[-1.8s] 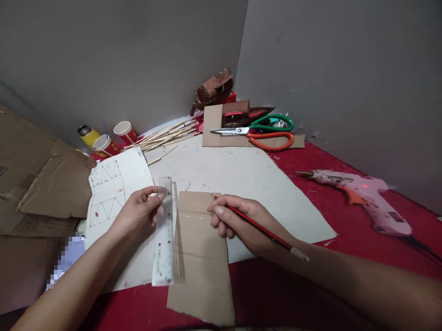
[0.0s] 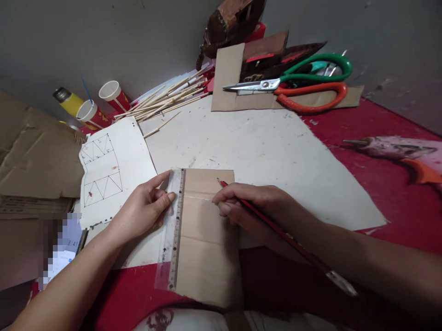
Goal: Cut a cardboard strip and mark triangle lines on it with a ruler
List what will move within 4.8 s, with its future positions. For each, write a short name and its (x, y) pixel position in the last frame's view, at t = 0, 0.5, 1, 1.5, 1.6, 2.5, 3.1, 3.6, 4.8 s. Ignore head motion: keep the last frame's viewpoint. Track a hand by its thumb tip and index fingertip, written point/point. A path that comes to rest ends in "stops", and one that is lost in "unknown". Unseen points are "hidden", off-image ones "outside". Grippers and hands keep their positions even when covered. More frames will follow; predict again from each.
clear plastic ruler: (171, 230) (171, 228) (170, 227) (169, 228) (169, 227) (184, 232) (191, 226) (192, 226) (213, 231)
red and black pencil: hidden (285, 226) (307, 218) (324, 201) (325, 202) (325, 201) (320, 210) (322, 212) (355, 208)
left hand: (176, 192)/(170, 173) (177, 191)/(171, 173) (178, 191)/(171, 172) (180, 190)/(171, 172) (180, 190)/(171, 172) (192, 192)/(180, 172) (198, 189)/(186, 167) (200, 189)/(187, 166) (222, 190)/(204, 167)

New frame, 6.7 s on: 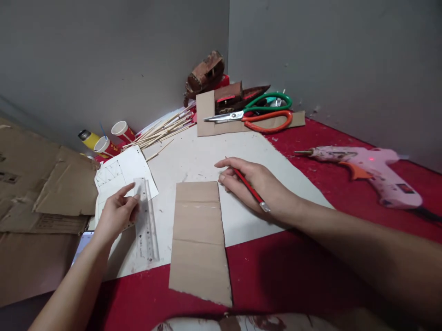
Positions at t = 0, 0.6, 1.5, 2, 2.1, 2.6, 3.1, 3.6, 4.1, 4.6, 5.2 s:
clear plastic ruler: (146, 221) (143, 212) (146, 216) (140, 207) (144, 203) (182, 185) (188, 182) (192, 176) stops
red and black pencil: (249, 186) (242, 190) (247, 190) (244, 189) (245, 188) (248, 182) (251, 182) (254, 182) (199, 215) (201, 219) (201, 219)
rectangular cardboard strip: (198, 237) (199, 238) (211, 236) (211, 236) (211, 236) (211, 236) (211, 236) (211, 236) (208, 236) (204, 233) (205, 233)
left hand: (144, 194)/(136, 185) (173, 216)/(167, 197) (148, 214)/(141, 198) (143, 211)/(148, 204) (146, 205)/(154, 196) (185, 182)/(190, 178) (189, 183)/(194, 178) (193, 178)/(195, 175) stops
right hand: (220, 179)/(214, 171) (214, 183)/(210, 180) (217, 181)/(212, 169) (215, 183)/(211, 171) (214, 180)/(212, 169) (218, 170)/(216, 163) (219, 170)/(216, 163) (221, 170)/(217, 164) (208, 253)/(192, 231) stops

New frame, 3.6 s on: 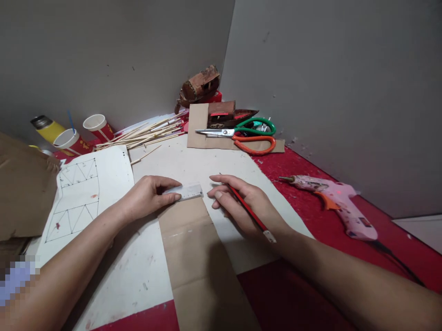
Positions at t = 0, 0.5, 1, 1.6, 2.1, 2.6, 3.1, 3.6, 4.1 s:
red and black pencil: (247, 208) (185, 242) (187, 247) (188, 248) (215, 264) (239, 188) (238, 196) (235, 199) (234, 198)
right hand: (214, 190)/(208, 182) (196, 296)/(176, 264) (197, 299)/(175, 262) (197, 297)/(176, 263) (203, 273)/(180, 250) (198, 187)/(195, 196) (198, 197)/(202, 205) stops

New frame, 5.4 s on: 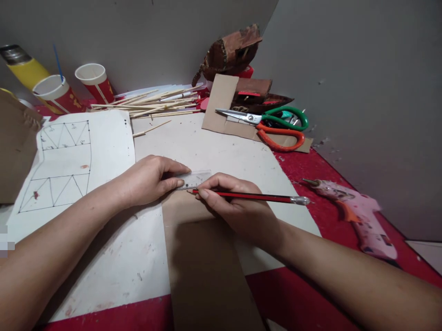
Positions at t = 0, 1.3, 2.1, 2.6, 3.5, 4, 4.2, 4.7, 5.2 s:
clear plastic ruler: (180, 179) (180, 179) (184, 182) (173, 174) (148, 185) stops
red and black pencil: (247, 196) (247, 197) (286, 192) (276, 190) (280, 199) (278, 202) (278, 203) (250, 191) (233, 196)
left hand: (182, 181)/(190, 173) (182, 181)/(190, 174) (183, 182)/(191, 175) (175, 173)/(179, 166) (148, 189)/(155, 180) stops
right hand: (200, 191)/(200, 198) (200, 191)/(199, 199) (219, 178)/(213, 179) (216, 183)/(218, 193) (212, 197)/(213, 209) (208, 203)/(209, 215) (208, 204)/(209, 215) (193, 193)/(196, 198) (188, 195)/(189, 203)

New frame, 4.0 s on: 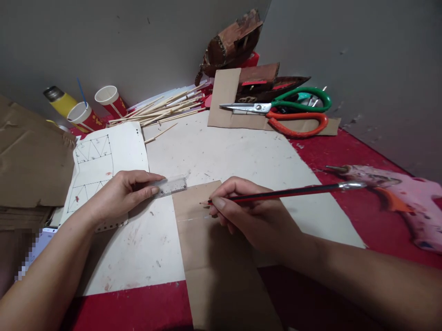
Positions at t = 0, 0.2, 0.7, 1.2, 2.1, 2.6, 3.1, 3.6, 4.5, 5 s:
clear plastic ruler: (160, 188) (160, 187) (162, 188) (161, 189) (162, 189) (162, 189) (162, 189) (162, 190) (156, 195) (148, 244)
red and black pencil: (281, 193) (281, 193) (254, 184) (239, 190) (235, 191) (234, 189) (235, 189) (235, 187) (314, 200) (310, 202)
left hand: (160, 190)/(165, 182) (162, 190)/(166, 182) (161, 190)/(166, 182) (162, 190)/(168, 183) (163, 190)/(168, 183) (162, 190)/(168, 183) (162, 190)/(168, 183) (161, 190)/(167, 183) (164, 201)/(164, 184) (169, 218)/(168, 207)
right hand: (213, 198)/(215, 209) (213, 198)/(215, 209) (200, 190)/(202, 194) (196, 191)/(198, 199) (194, 193)/(193, 198) (194, 191)/(194, 197) (195, 192)/(197, 200) (194, 192)/(198, 200) (252, 170)/(239, 169) (251, 171)/(238, 167)

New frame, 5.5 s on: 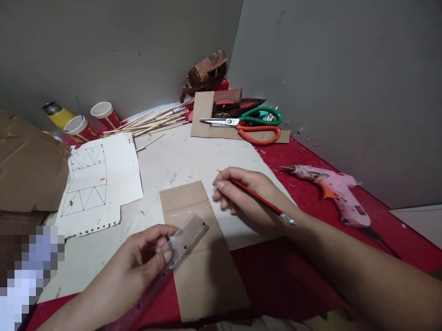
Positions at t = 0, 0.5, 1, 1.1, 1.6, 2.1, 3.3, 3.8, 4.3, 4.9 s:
clear plastic ruler: (166, 265) (160, 261) (156, 228) (160, 213) (180, 197) stops
red and black pencil: (256, 196) (256, 218) (257, 213) (261, 205) (264, 195) (266, 195) (276, 206) (237, 214) stops
rectangular cardboard strip: (198, 245) (198, 244) (194, 236) stops
left hand: (178, 247)/(185, 234) (175, 237)/(177, 229) (166, 218)/(166, 206) (167, 213)/(169, 200) (178, 198)/(190, 192) stops
right hand: (216, 182)/(217, 189) (212, 205)/(225, 221) (212, 198)/(227, 212) (215, 190)/(227, 205) (215, 180)/(231, 192) (221, 179)/(226, 184) (213, 196)/(204, 198) (198, 208)/(199, 214) stops

